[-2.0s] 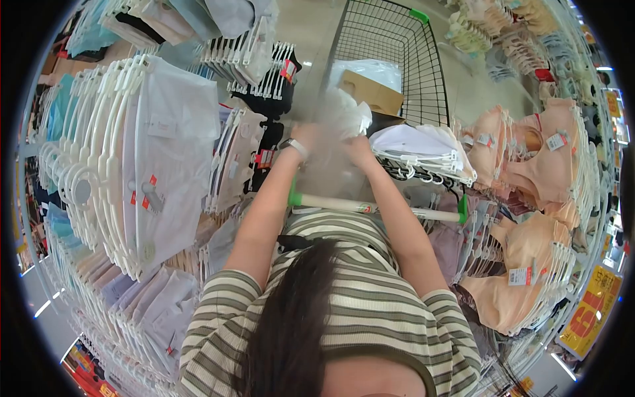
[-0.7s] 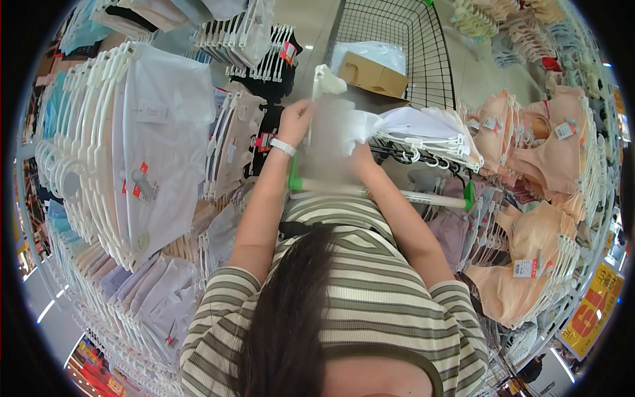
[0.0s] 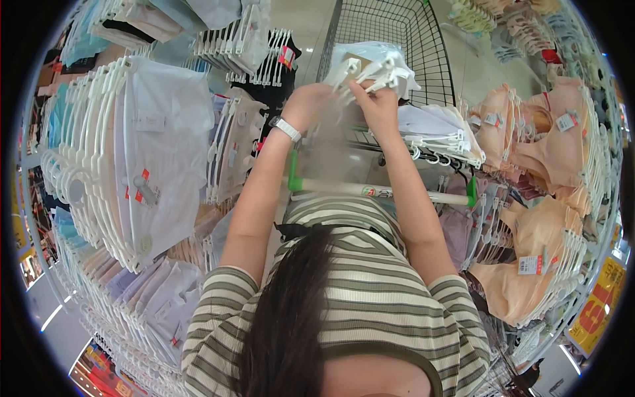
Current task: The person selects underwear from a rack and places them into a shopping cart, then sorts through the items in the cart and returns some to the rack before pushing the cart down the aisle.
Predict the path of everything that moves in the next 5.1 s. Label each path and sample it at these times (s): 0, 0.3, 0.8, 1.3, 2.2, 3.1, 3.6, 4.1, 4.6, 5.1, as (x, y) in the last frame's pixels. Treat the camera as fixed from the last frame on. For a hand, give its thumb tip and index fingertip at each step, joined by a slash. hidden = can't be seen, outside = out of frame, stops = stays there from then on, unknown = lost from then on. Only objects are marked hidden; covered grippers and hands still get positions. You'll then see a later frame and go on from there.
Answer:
bunch of white underwear on hangers: (365, 81) (350, 87) (362, 71) (342, 56) (322, 73) (320, 81) (325, 92) (333, 95) stops
left hand: (333, 97)/(330, 96) (326, 101)/(328, 99) (340, 80)/(343, 72) (330, 78)/(331, 65) (323, 85)/(322, 70) (311, 72)/(311, 63) (322, 74)/(321, 60) (330, 81)/(331, 69) (320, 71)/(330, 62) (323, 69)/(336, 59)
right hand: (352, 88)/(353, 91) (334, 102)/(352, 114) (351, 85)/(350, 78) (335, 64)/(339, 69) (331, 72)/(330, 66) (336, 102)/(327, 98) (329, 104)/(325, 104) (326, 104)/(326, 100) (319, 112)/(317, 105) (315, 106)/(314, 107)

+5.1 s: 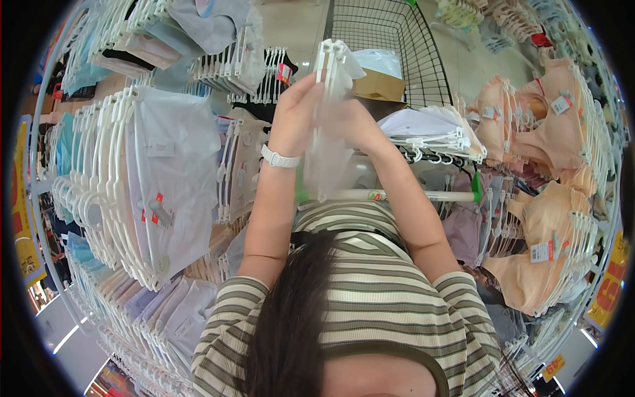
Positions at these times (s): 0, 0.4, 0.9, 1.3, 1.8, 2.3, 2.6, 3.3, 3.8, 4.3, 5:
bunch of white underwear on hangers: (330, 109) (293, 62) (294, 22) (261, 26) (256, 38) (263, 43) (261, 47) (258, 53) (260, 51) (268, 52) (268, 52)
left hand: (319, 86)/(330, 74) (227, 107)/(236, 95) (270, 180)/(272, 173) (278, 171)/(278, 166) (287, 172)/(285, 166) (289, 173)/(287, 167) unknown
right hand: (315, 121)/(315, 122) (280, 46)/(276, 54) (282, 12)/(282, 18) (255, 14)/(258, 21) (247, 26)/(248, 29) (257, 26)/(255, 33) (254, 26)/(254, 34) (249, 21)/(250, 28) (253, 21)/(253, 29) (359, 50)/(356, 49) (470, 151)/(470, 145)

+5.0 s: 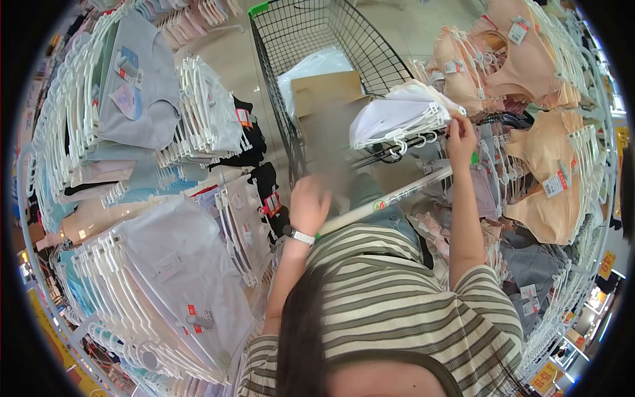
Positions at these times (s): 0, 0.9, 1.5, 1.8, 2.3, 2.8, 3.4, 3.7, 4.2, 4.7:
bunch of lavender and pale blue underwear on hangers: (399, 118) (399, 118) (399, 118) (399, 118) (399, 118) (399, 118) (398, 104) (395, 102) (408, 99) (414, 98)
black wire shopping cart with green trim: (339, 99) (336, 98) (333, 90) (335, 84) (333, 84) (334, 89) stops
left hand: (326, 192)/(324, 178) (340, 173)/(338, 162) (331, 166)/(327, 160) (337, 163)/(332, 157) (337, 165)/(331, 156) (348, 166)/(343, 157) (337, 165)/(335, 156) (336, 164)/(334, 153) (341, 159)/(340, 150) (342, 158)/(343, 149)
right hand: (451, 122)/(448, 116) (425, 130)/(425, 129) (423, 121)/(422, 119) (422, 118)/(422, 117) (416, 125)/(417, 124) (422, 121)/(422, 120) (413, 115)/(407, 112) (408, 112)/(402, 105) (425, 125)/(411, 120) (432, 128)/(420, 123)

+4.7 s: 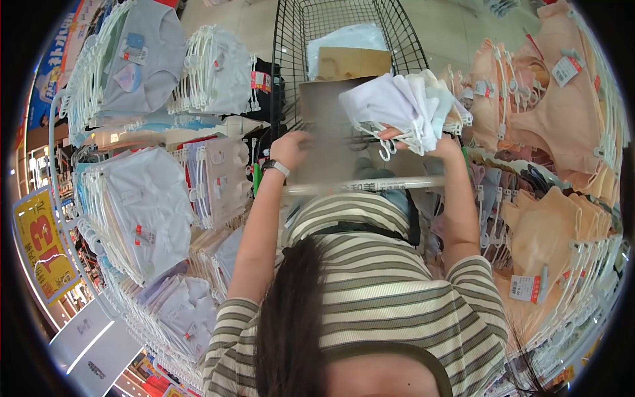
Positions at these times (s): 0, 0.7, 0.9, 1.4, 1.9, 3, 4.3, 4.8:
bunch of lavender and pale blue underwear on hangers: (395, 109) (392, 115) (385, 118) (383, 110) (396, 127) (365, 250) (358, 342) (337, 375)
black wire shopping cart with green trim: (349, 75) (350, 76) (348, 75) (351, 70) (352, 79) (339, 168) (345, 278) (333, 311)
left hand: (306, 148)/(310, 139) (304, 148)/(308, 139) (303, 148)/(306, 138) (304, 148)/(308, 137) (306, 153)/(310, 145) (304, 221)/(303, 210) (307, 300)/(307, 293) (306, 324)/(304, 318)
right hand: (397, 150)/(387, 139) (390, 149)/(384, 138) (394, 159)/(386, 137) (383, 149)/(383, 128) (384, 155)/(383, 145) (378, 223)/(380, 213) (359, 317)/(360, 309) (348, 350)/(349, 345)

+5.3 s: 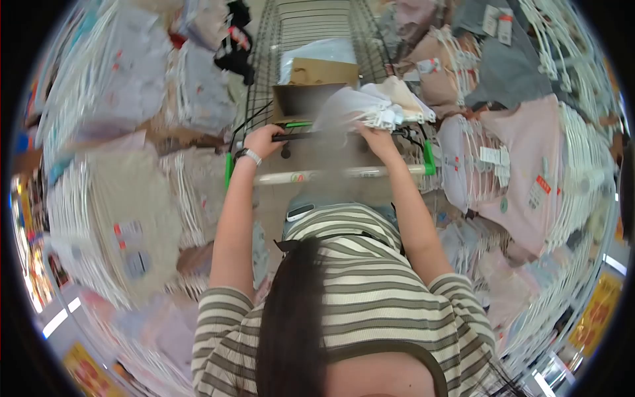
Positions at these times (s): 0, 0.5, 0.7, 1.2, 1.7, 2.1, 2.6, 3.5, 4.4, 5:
bunch of lavender and pale blue underwear on hangers: (355, 109) (368, 163) (376, 183) (380, 211) (382, 242) (375, 280) (369, 320) (356, 354) (361, 354) outside
black wire shopping cart with green trim: (321, 79) (327, 120) (329, 145) (330, 165) (334, 198) (334, 247) (332, 291) (321, 305) (311, 310) (313, 313)
left hand: (283, 142)/(281, 133) (295, 188)/(291, 176) (308, 212)/(304, 203) (314, 235)/(313, 230) (325, 270)/(322, 262) (334, 307)/(325, 299) (329, 339)/(324, 332) (314, 344)/(307, 340) (310, 347)/(303, 341) (310, 380)/(304, 377)
right hand: (355, 126)/(355, 119) (377, 171)/(370, 170) (382, 190)/(374, 186) (392, 216)/(382, 213) (396, 249)/(388, 245) (392, 284)/(384, 281) (378, 324)/(372, 321) (367, 360)/(362, 357) (383, 359)/(378, 352) outside

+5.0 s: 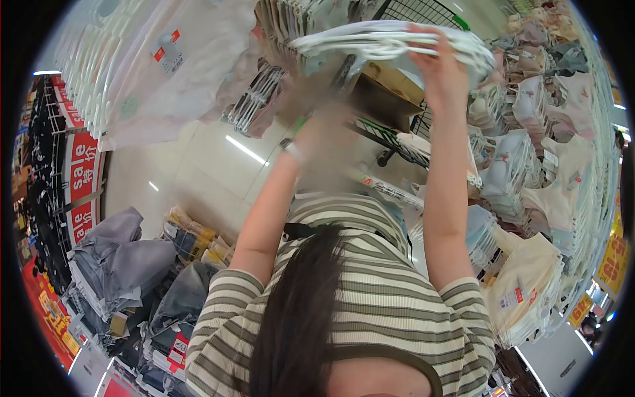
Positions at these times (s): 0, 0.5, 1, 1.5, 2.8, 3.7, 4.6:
bunch of lavender and pale blue underwear on hangers: (395, 48) (250, 74) (257, 71) (256, 76) (252, 82) stops
left hand: (351, 134)/(353, 116) (213, 107)/(209, 97) (226, 102)/(228, 97) (216, 109)/(219, 105) (222, 107)/(220, 103) (235, 108)/(218, 94) (231, 65)/(211, 52)
right hand: (442, 36)/(424, 29) (255, 37)/(252, 44) (256, 38)/(256, 45) (256, 36)/(253, 46) (260, 33)/(255, 51) (254, 47)/(251, 58) (455, 175)/(457, 168)

